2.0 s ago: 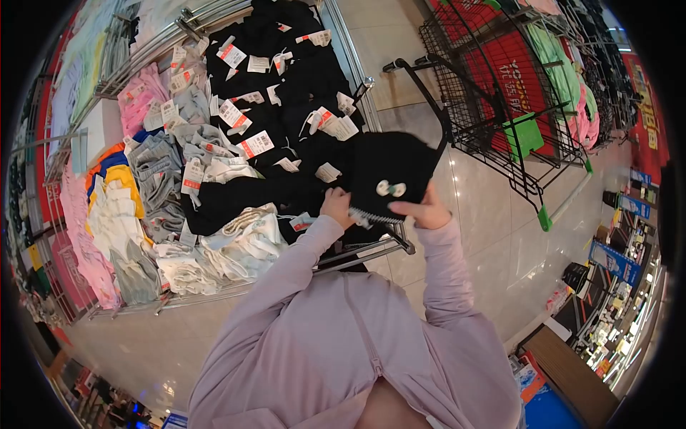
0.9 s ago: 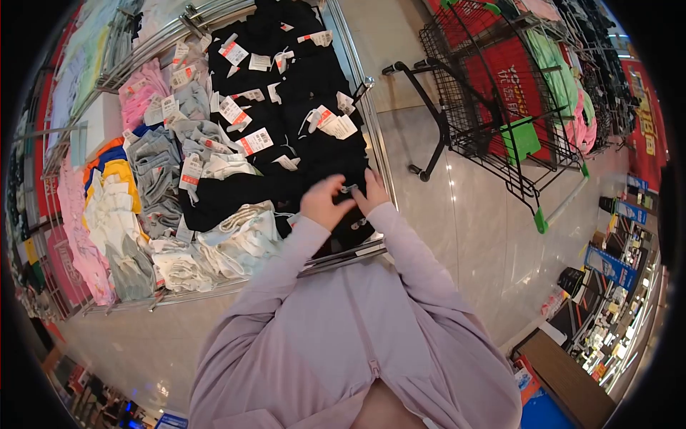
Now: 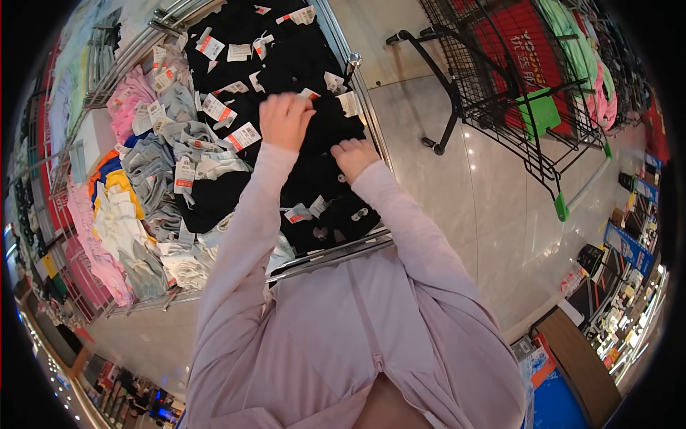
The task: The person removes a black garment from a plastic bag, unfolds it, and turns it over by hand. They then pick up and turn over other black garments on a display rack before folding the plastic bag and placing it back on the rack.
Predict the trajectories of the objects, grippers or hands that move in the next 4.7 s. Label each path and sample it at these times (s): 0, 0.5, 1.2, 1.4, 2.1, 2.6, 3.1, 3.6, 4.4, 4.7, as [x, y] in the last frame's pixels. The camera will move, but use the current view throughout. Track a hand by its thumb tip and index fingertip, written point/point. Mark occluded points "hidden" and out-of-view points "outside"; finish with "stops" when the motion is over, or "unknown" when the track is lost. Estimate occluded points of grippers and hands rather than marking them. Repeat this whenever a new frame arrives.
black leggings with mouse motif: [212, 199] [212, 199] [212, 199] [216, 201] [158, 240] [140, 395] [127, 400] [104, 393] [75, 365] [76, 365]
left hand: [312, 113]/[308, 103] [332, 143]/[336, 125] [254, 143]/[250, 133] [210, 203]/[204, 194] [136, 238]/[144, 228] [137, 398]/[123, 382] [124, 384]/[111, 375] [98, 384]/[94, 378] [72, 354]/[61, 352] [81, 354]/[69, 346]
right hand: [345, 160]/[337, 154] [346, 207]/[341, 203] [335, 135]/[333, 108] [334, 124]/[328, 92] [212, 241]/[211, 222] [160, 395]/[135, 370] [114, 390]/[112, 384] [101, 389]/[85, 374] [69, 361]/[68, 355] [64, 361]/[65, 356]

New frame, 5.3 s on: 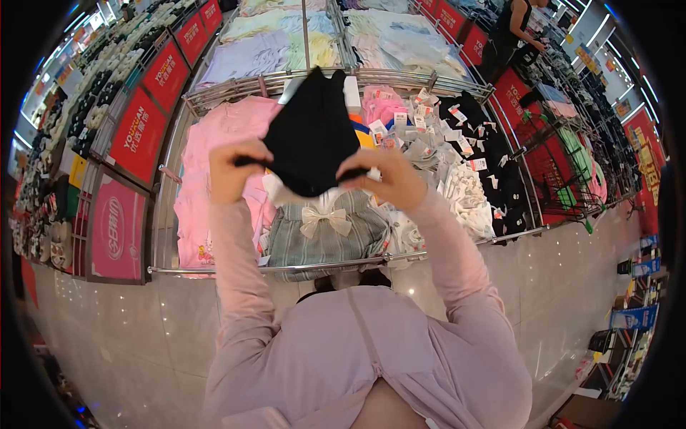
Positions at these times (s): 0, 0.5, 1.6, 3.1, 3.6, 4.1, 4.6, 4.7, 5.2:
black leggings with mouse motif: [311, 137] [325, 194] [300, 158] [271, 107] [278, 131] [255, 134] [180, 170] [166, 160] [202, 216]
left hand: [264, 167]/[262, 155] [231, 143]/[277, 125] [306, 127]/[305, 105] [274, 162]/[300, 167] [269, 180]/[289, 176] [223, 198]/[216, 187] [165, 188]/[167, 182] [157, 181]/[159, 176] [207, 244]/[209, 238]
right hand: [350, 190]/[343, 172] [358, 126]/[338, 123] [303, 154]/[317, 134] [278, 95]/[279, 82] [264, 112]/[264, 93] [269, 105]/[269, 85] [183, 120]/[185, 93] [165, 117]/[166, 98] [218, 236]/[211, 223]

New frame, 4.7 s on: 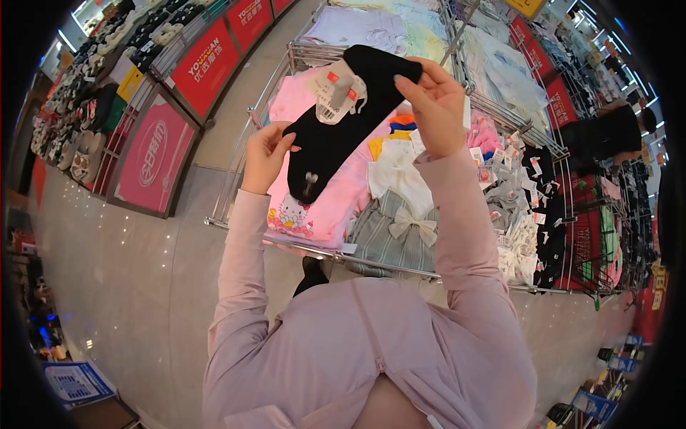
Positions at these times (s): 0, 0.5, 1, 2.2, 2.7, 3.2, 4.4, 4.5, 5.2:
black leggings with mouse motif: [341, 120] [300, 180] [303, 180] [264, 138] [381, 164] [546, 299] [585, 303] [586, 292] [573, 256]
left hand: [293, 135]/[296, 128] [293, 213]/[298, 208] [301, 210]/[299, 210] [256, 139]/[269, 131] [368, 177]/[364, 172] [525, 276]/[529, 264] [578, 309]/[577, 305] [577, 297]/[578, 291] [565, 261]/[563, 251]
right hand: [397, 80]/[401, 57] [341, 220]/[337, 204] [316, 196]/[331, 191] [275, 169]/[278, 155] [397, 158]/[392, 155] [545, 286]/[546, 282] [571, 316]/[575, 309] [573, 304]/[577, 299] [566, 263]/[563, 258]

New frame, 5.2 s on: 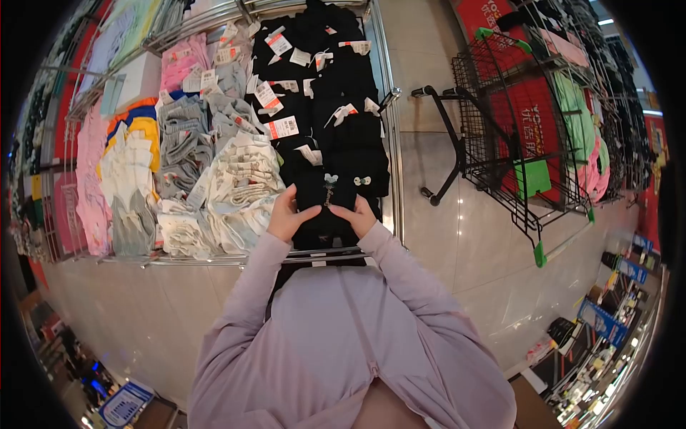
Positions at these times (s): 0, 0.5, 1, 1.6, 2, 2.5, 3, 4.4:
black leggings with mouse motif: [325, 198] [391, 210] [339, 231] [403, 215] [357, 215] stops
left hand: [319, 209]/[313, 186] [308, 223]/[309, 189] [300, 209]/[300, 180] [347, 226]/[345, 206] [350, 189]/[353, 176] [360, 180]/[363, 171] [342, 223]/[345, 193] [381, 222]/[379, 199]
right hand: [331, 209]/[330, 196] [379, 223]/[377, 208] [352, 235]/[346, 225] [419, 221]/[414, 197] [368, 222]/[372, 211] [371, 216]/[375, 211] [367, 215]/[388, 189] [378, 249]/[385, 235]

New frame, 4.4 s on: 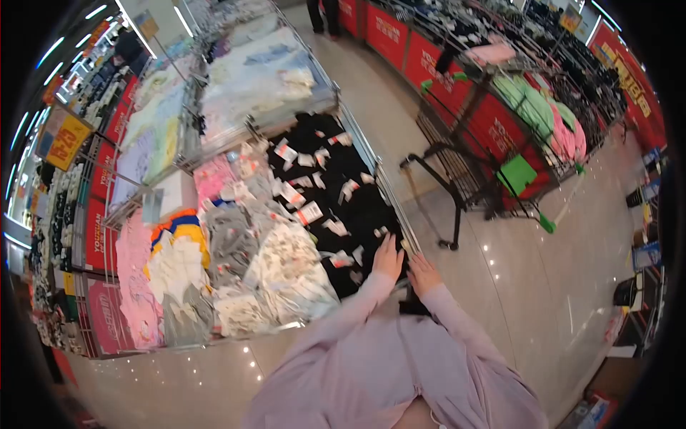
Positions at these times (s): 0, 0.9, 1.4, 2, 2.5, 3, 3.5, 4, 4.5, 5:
translucent plastic bag: [252, 94] [252, 94] [252, 94] [252, 94] [256, 69] [281, 121] [302, 80] [293, 74] [300, 61] [254, 121]
left hand: [401, 251]/[393, 234] [408, 215]/[391, 210] [403, 215]/[396, 210] [261, 82]/[250, 96] [267, 63]/[266, 65] [320, 118]/[311, 130] [295, 97]/[268, 109] [266, 80]/[255, 79] [283, 55]/[278, 54] [281, 83]/[257, 80]
right hand: [407, 273]/[408, 260] [395, 178]/[386, 163] [375, 169]/[381, 165] [318, 114]/[321, 116] [285, 52]/[281, 61] [296, 82]/[293, 86] [296, 39]/[293, 42] [299, 23]/[297, 24] [294, 21]/[291, 21] [274, 71]/[257, 87]

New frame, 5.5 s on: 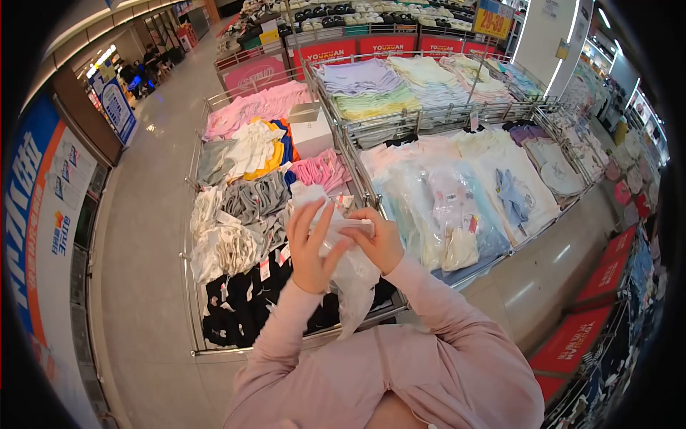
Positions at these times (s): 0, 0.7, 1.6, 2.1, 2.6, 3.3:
translucent plastic bag: [343, 252] [368, 254] [330, 227] [319, 253] stops
clear plastic bag: [431, 206] [431, 206] [431, 206] [431, 206] [478, 203] [550, 196]
left hand: [343, 229]/[332, 207] [331, 212]/[331, 207] [284, 243]/[285, 252] [256, 266]/[264, 272] [417, 242]/[410, 230] [494, 228]/[495, 217]
right hand: [350, 230]/[353, 217] [412, 229]/[414, 226] [386, 203]/[383, 203] [373, 248]/[380, 236] [447, 255]/[449, 251] [537, 227]/[543, 213]

